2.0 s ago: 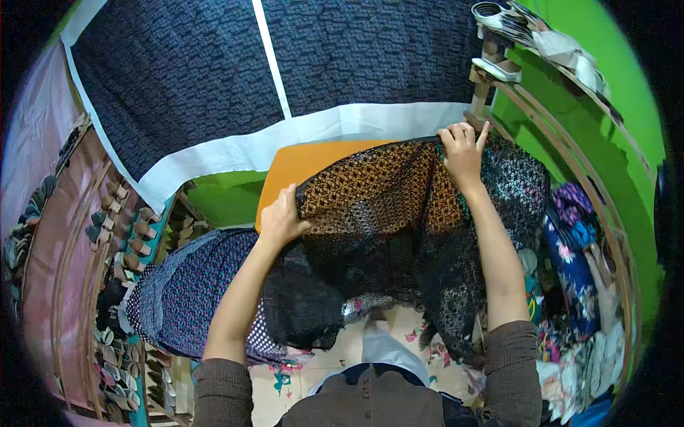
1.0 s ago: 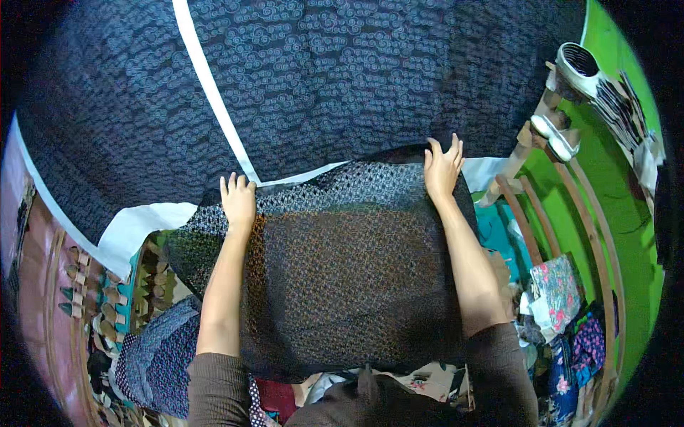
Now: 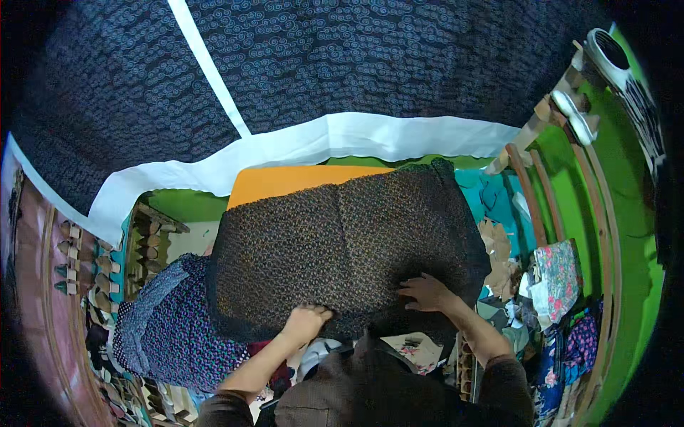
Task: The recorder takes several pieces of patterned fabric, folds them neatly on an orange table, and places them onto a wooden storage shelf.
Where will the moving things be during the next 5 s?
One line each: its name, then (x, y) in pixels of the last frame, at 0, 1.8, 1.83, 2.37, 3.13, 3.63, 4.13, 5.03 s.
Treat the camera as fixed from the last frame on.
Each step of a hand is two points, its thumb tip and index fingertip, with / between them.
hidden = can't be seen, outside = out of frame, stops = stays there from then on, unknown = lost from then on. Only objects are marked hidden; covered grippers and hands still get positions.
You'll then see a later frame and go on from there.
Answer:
black lace fabric: (348, 256) outside outside outside outside outside outside (335, 378)
left hand: (325, 327)/(328, 315) outside outside outside outside outside outside (267, 354)/(250, 352)
right hand: (405, 312)/(399, 290) outside outside outside/(458, 426) outside outside outside (450, 330)/(452, 321)

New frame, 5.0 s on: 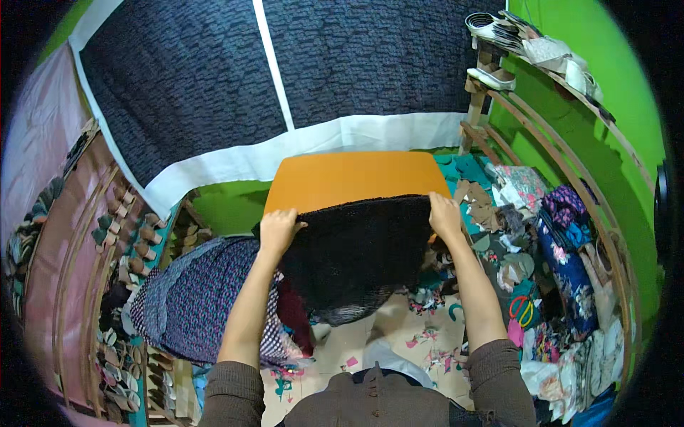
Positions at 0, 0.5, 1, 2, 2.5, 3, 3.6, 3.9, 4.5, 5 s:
black lace fabric: (355, 254) (352, 203) (350, 199) (363, 200) (361, 193) (361, 202) (352, 209) (348, 207) (353, 206) (356, 198)
left hand: (303, 225)/(292, 218) (303, 163)/(296, 159) (344, 181)/(337, 167) (369, 166)/(367, 159) (367, 151)/(366, 144) (369, 166)/(367, 156) (342, 224)/(335, 212) (321, 252)/(315, 238) (318, 243)/(313, 243) (321, 243)/(327, 224)
right hand: (435, 206)/(432, 194) (409, 154)/(406, 147) (377, 171)/(382, 160) (403, 171)/(408, 170) (385, 172)/(377, 186) (390, 179)/(393, 172) (384, 196)/(384, 189) (394, 227)/(390, 217) (347, 259)/(347, 232) (345, 251)/(335, 239)

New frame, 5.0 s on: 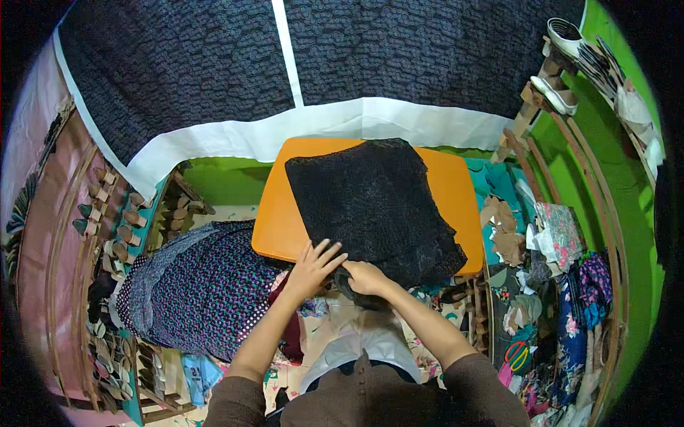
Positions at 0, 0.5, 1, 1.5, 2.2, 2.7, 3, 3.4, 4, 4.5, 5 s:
black lace fabric: (372, 216) (381, 217) (376, 208) (356, 197) (370, 184) (368, 192) (369, 193) (368, 199) (373, 196) (373, 190) (366, 191)
left hand: (323, 268)/(333, 249) (324, 240)/(332, 229) (323, 247)/(331, 238) (286, 220)/(283, 219) (287, 209)/(287, 205) (302, 233)/(293, 241) (298, 235)/(290, 243) (298, 239)/(291, 243) (303, 243)/(293, 249) (329, 240)/(309, 225) (347, 254)/(344, 244)
right hand: (350, 278)/(341, 260) (466, 241)/(462, 223) (442, 244)/(424, 244) (425, 197)/(419, 194) (436, 160)/(434, 163) (429, 192)/(436, 191) (430, 180)/(439, 164) (413, 196)/(408, 195) (413, 264)/(402, 254) (399, 228)/(390, 225) (395, 215)/(389, 202)

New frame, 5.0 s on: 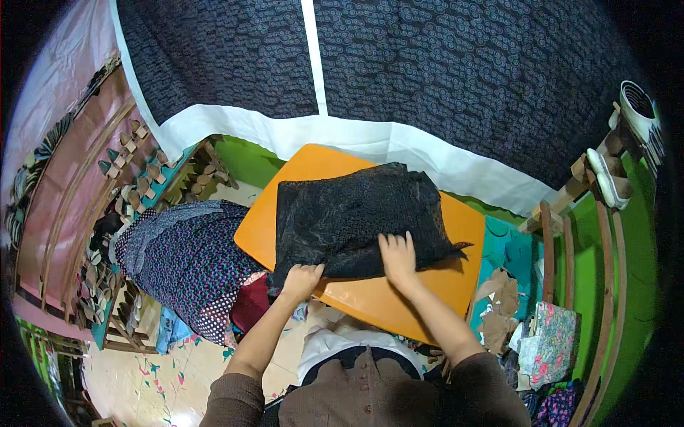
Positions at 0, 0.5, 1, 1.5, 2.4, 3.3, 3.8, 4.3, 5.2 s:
black lace fabric: (361, 224) (366, 227) (372, 235) (374, 237) (383, 274) (384, 258) (382, 257) (379, 255) (381, 250)
left hand: (320, 280)/(321, 268) (346, 304)/(340, 284) (302, 294)/(324, 275) (287, 264)/(315, 246) (327, 236)/(337, 226) (321, 249)/(313, 235) (390, 269)/(392, 246) (396, 318)/(417, 285) (390, 315)/(419, 288)
right hand: (381, 259)/(381, 243) (353, 302)/(349, 280) (344, 312)/(341, 296) (356, 317)/(363, 304) (431, 321)/(437, 316) (427, 258)/(441, 252) (404, 261)/(415, 245) (428, 264)/(432, 252) (427, 284)/(439, 276)

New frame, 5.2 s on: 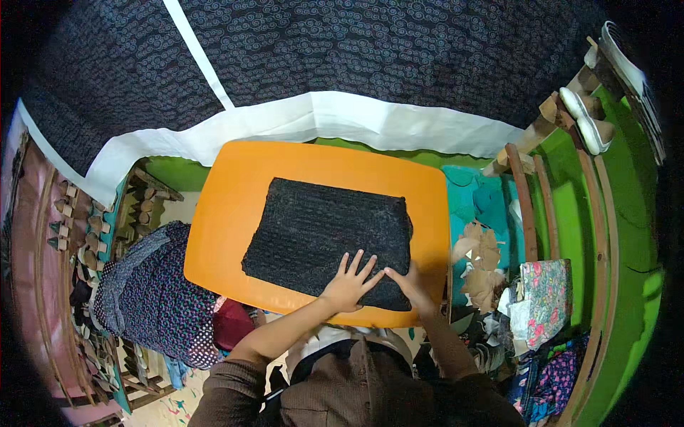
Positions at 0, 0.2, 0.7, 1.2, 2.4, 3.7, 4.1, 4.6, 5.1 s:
black lace fabric: (331, 241) (326, 244) (319, 236) (321, 237) (535, 291) (559, 296) (537, 301) stops
left hand: (361, 306)/(383, 272) (362, 309)/(381, 275) (280, 268)/(289, 243) (289, 244)/(280, 230) (537, 253)/(530, 243) (527, 301)/(545, 284) (429, 294)/(447, 277) (305, 321)/(305, 301) (242, 368)/(227, 354)
right hand: (391, 265)/(403, 251) (370, 237)/(388, 202) (354, 238)/(364, 225) (364, 257)/(369, 255) (538, 336)/(543, 326) (516, 323)/(538, 322) (446, 310)/(470, 304) (319, 324)/(331, 307) (256, 364)/(248, 345)

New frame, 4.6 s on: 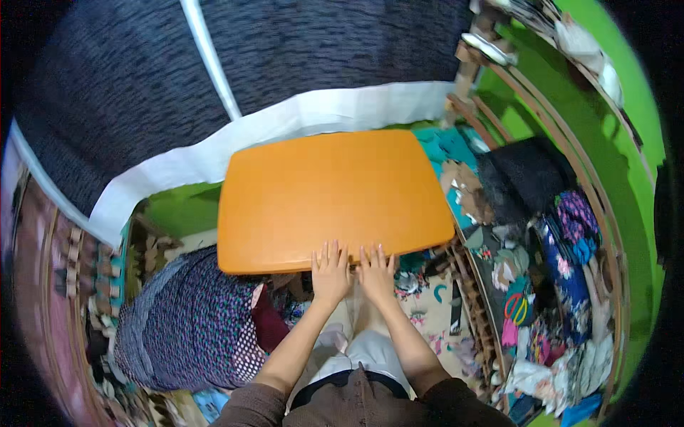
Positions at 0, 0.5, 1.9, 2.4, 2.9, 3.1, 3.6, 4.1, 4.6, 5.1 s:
navy fabric with purple and teal print: (184, 326) (184, 326) (180, 336) (169, 348) (199, 368) (228, 360) (314, 360) (403, 393) (419, 379) (401, 337)
left hand: (349, 265)/(344, 246) (298, 352)/(278, 342) (240, 370)/(214, 356) (193, 358)/(187, 351) (271, 401)/(262, 392) (296, 412)/(280, 395) (290, 382)/(281, 379) (404, 410)/(404, 409) (297, 391)/(313, 386) (235, 338)/(242, 330)
right hand: (361, 268)/(366, 248) (311, 344)/(298, 326) (232, 334)/(234, 336) (183, 336)/(192, 338) (229, 339)/(225, 341) (252, 346)/(245, 342) (386, 380)/(365, 361) (470, 361)/(461, 351) (511, 312)/(504, 308) (501, 263)/(493, 258)

